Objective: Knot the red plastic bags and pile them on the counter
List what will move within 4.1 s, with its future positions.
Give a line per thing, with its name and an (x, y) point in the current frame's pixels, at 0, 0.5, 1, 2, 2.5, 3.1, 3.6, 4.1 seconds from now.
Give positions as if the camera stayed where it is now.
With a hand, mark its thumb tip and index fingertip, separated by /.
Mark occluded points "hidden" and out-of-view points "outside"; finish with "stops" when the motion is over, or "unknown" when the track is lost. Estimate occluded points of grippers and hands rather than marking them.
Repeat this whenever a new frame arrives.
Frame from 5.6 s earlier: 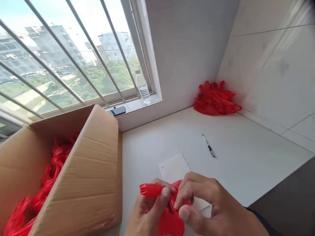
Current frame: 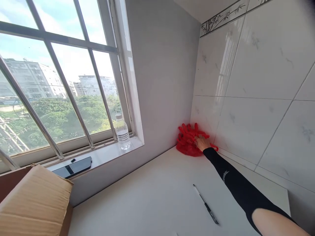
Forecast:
red plastic bag: (194, 136) (192, 137) outside hidden hidden hidden hidden hidden
right hand: (194, 142)/(196, 139) (191, 137)/(194, 135) outside unknown

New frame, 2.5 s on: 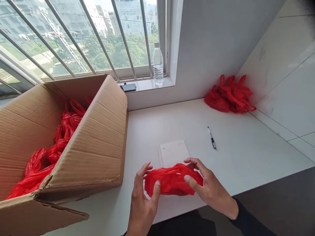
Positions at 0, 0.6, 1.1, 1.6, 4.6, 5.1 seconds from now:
red plastic bag: (172, 181) (176, 177) (179, 164) (169, 171) stops
left hand: (156, 179)/(152, 167) (159, 180)/(150, 173) (140, 164)/(144, 148) (152, 174)/(147, 173) (159, 181)/(144, 160) (159, 183)/(146, 161)
right hand: (187, 174)/(185, 166) (194, 172)/(193, 174) (205, 152)/(206, 154) (183, 206)/(172, 206) unknown

